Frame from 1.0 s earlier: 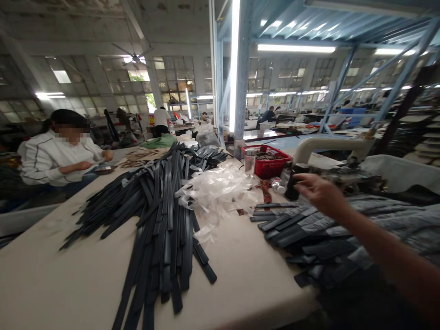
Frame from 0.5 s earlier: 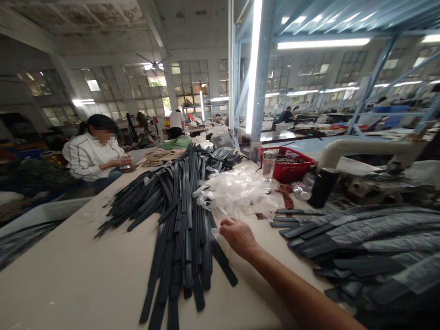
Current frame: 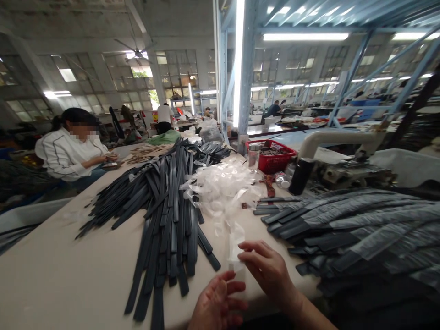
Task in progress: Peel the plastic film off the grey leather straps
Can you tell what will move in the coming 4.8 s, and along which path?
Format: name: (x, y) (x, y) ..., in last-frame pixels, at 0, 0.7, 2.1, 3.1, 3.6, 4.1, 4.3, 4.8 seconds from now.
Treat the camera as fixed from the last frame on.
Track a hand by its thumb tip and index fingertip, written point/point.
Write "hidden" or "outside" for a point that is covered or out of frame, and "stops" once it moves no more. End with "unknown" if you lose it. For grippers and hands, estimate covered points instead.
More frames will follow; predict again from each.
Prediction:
clear plastic sleeve: (234, 249) (237, 257) (238, 238) hidden hidden outside outside outside
grey leather strap: hidden hidden hidden (159, 301) (159, 301) (147, 302) outside (156, 322)
left hand: (222, 271)/(234, 274) (242, 278)/(242, 287) (233, 267)/(234, 259) unknown
right hand: (246, 257)/(241, 260) (269, 249)/(260, 245) (254, 203)/(248, 198) (249, 225)/(240, 223) (200, 228)/(193, 227) (146, 265)/(140, 270) outside outside

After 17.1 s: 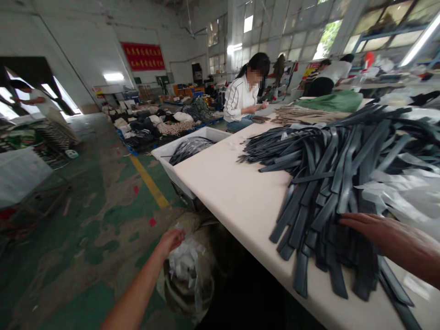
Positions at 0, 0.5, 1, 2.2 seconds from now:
clear plastic sleeve: (189, 252) (195, 240) (203, 226) (221, 234)
right hand: (373, 231)/(345, 224) (400, 235)/(365, 226) (372, 238)/(353, 235) (255, 253)/(258, 263)

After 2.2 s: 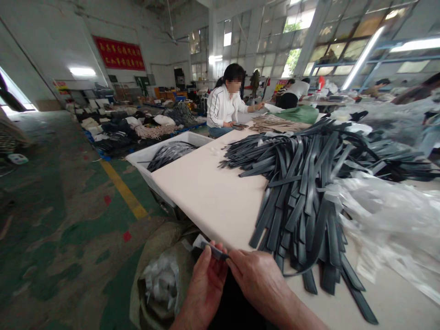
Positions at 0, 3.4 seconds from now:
grey leather strap: (282, 273) (226, 295)
left hand: (207, 247)/(209, 243) (223, 261)/(226, 251)
right hand: (234, 261)/(237, 271) (317, 320)/(288, 316)

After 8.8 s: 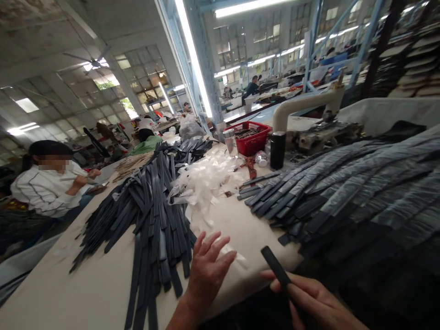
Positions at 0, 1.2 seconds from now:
clear plastic sleeve: (232, 253) (215, 258)
left hand: (226, 255)/(235, 253) (230, 260)/(234, 269)

